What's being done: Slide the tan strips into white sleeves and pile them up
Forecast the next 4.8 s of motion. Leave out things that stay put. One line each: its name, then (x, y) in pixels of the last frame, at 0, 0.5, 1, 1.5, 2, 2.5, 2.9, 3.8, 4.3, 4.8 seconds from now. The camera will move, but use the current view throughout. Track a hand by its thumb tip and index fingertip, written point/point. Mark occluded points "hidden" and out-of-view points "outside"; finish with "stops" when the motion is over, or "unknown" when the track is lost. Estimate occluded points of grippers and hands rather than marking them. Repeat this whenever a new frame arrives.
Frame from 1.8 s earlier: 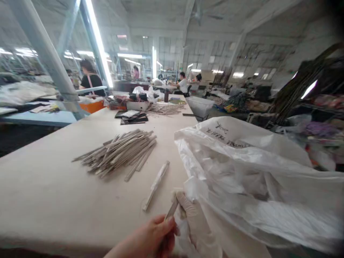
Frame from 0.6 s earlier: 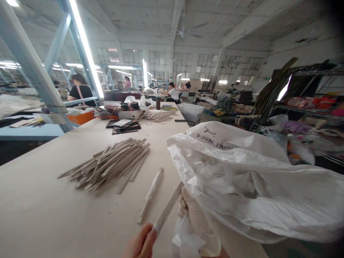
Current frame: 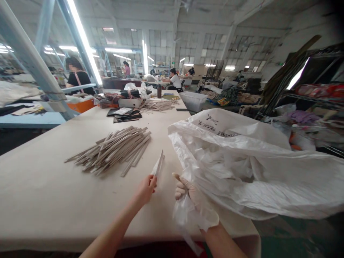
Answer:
bunch of white sleeves: (184, 214) (176, 204) (169, 191) (175, 186) (178, 188) (182, 204) (178, 201) (171, 213) (179, 212) (168, 218)
small bunch of tan strips: hidden hidden hidden hidden (136, 161) (131, 175) (147, 188) (155, 183) (148, 185) (151, 179)
tan strip: hidden hidden hidden hidden hidden hidden (160, 197) (160, 188) (162, 187) (167, 182)
left hand: (156, 176)/(156, 178) (153, 213)/(152, 220) (163, 182)/(167, 177) (140, 157)/(138, 154) (133, 166)/(131, 162) (135, 176)/(136, 184) (146, 204)/(143, 210) (150, 198)/(150, 200) (151, 203)/(148, 207) (155, 193)/(153, 197)

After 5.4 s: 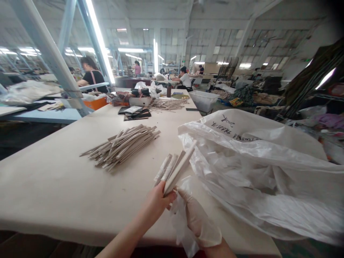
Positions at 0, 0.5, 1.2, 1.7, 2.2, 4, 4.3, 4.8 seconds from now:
bunch of white sleeves: (182, 222) (182, 241) (180, 232) (192, 201) (191, 196) (184, 220) (182, 227) (190, 206)
small bunch of tan strips: (175, 174) (169, 168) (159, 159) (157, 187) hidden (172, 170) (166, 177) (156, 188)
tan strip: hidden hidden hidden (170, 186) (163, 202) hidden hidden hidden
right hand: (177, 189)/(172, 187) (168, 213)/(164, 211) (161, 227)/(166, 231) (192, 173)/(191, 180) (188, 172)/(189, 180) (174, 193)/(171, 194) (166, 211)/(167, 214) (189, 176)/(184, 181)

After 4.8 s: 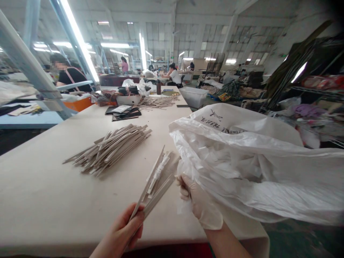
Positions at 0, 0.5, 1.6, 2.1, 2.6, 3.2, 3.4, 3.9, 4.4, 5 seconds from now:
bunch of white sleeves: (184, 204) (182, 213) (174, 225) (186, 198) (174, 205) (186, 221) (185, 223) (166, 209) (168, 235) (202, 237)
small bunch of tan strips: (148, 190) (152, 195) (152, 185) hidden hidden hidden hidden hidden hidden hidden
tan strip: (159, 195) (161, 202) (167, 185) (165, 172) stops
tan strip: hidden hidden hidden (154, 166) (170, 169) (160, 163) (156, 160) (160, 165) (153, 167) (155, 164)
left hand: (146, 211)/(145, 212) (146, 217)/(145, 224) (154, 206)/(155, 204) (155, 184)/(156, 189) (170, 194)/(168, 198) (163, 185)/(163, 189) (160, 179)/(160, 182) (162, 182)/(160, 186) (159, 178)/(156, 181) (162, 181)/(159, 183)
right hand: (182, 175)/(177, 180) (178, 177)/(179, 186) (163, 189)/(165, 198) (181, 179)/(178, 175) (177, 185)/(168, 186) (174, 189)/(176, 195) (175, 188)/(181, 199) (159, 192)/(158, 190) (158, 222)/(159, 224) (188, 201)/(177, 197)

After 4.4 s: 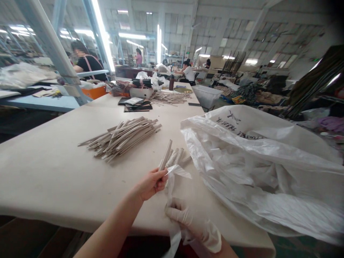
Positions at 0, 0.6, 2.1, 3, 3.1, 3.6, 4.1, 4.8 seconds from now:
bunch of white sleeves: (175, 226) (213, 234) (183, 225) (182, 224) (180, 226) (191, 214) (191, 201) (185, 209)
tan strip: (164, 159) (166, 157) (180, 159) (171, 155) (173, 155) (154, 176) (166, 190) (171, 194)
left hand: (169, 170)/(165, 174) (172, 175)/(168, 176) (177, 178)/(171, 183) (177, 171)/(175, 174) (179, 171)/(177, 175) (163, 185)/(163, 182) (161, 204)/(165, 205) (165, 207)/(168, 211)
right hand: (165, 212)/(165, 214) (201, 197)/(189, 192) (169, 198)/(168, 203) (174, 198)/(171, 201) (175, 201)/(171, 204) (189, 176)/(191, 190) (189, 170)/(184, 174) (186, 173)/(183, 177)

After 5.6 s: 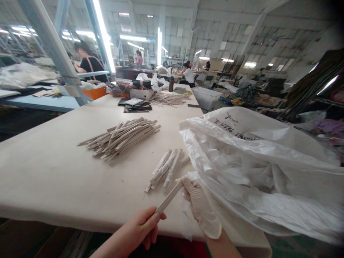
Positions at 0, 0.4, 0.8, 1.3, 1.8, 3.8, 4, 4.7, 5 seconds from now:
bunch of white sleeves: (187, 214) (172, 238) (170, 232) (170, 234) (177, 223) hidden (164, 190) (181, 203) (182, 207)
tan strip: (168, 199) (168, 194) (163, 193) (172, 182) (171, 170) hidden hidden hidden hidden
handful of tan strips: hidden hidden hidden hidden hidden (145, 150) (145, 171) (151, 185) (150, 193)
left hand: (162, 212)/(164, 222) (163, 209)/(163, 220) (152, 198)/(154, 199) (153, 198)/(155, 191) (164, 180)/(164, 185) (143, 155)/(141, 154) (153, 173)/(150, 173) (155, 190)/(156, 196) (158, 198)/(159, 194)
right hand: (183, 178)/(182, 187) (167, 195)/(168, 205) (163, 195)/(167, 206) (166, 189)/(167, 203) (179, 179)/(174, 180) unknown

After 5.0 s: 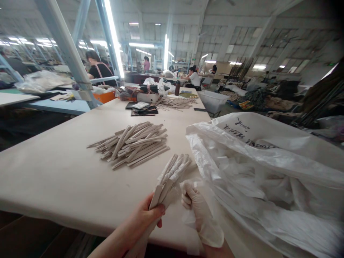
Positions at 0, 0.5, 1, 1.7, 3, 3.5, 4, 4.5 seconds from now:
bunch of white sleeves: (190, 219) (185, 231) (178, 247) (189, 207) hidden hidden hidden (192, 192)
handful of tan strips: (157, 201) (159, 201) (155, 196) (164, 172) (175, 186) (160, 167) (168, 173) (162, 188)
tan strip: hidden (169, 201) (173, 187) (174, 180) hidden hidden hidden hidden
left hand: (165, 208)/(165, 202) (167, 209)/(167, 203) (159, 210)/(156, 208) (162, 181)/(160, 184) (178, 207)/(176, 206) (160, 177)/(162, 177) (172, 179)/(171, 180) (171, 198)/(168, 201)
right hand: (185, 183)/(186, 193) (177, 192)/(176, 192) (169, 198)/(169, 201) (185, 175)/(178, 179) unknown

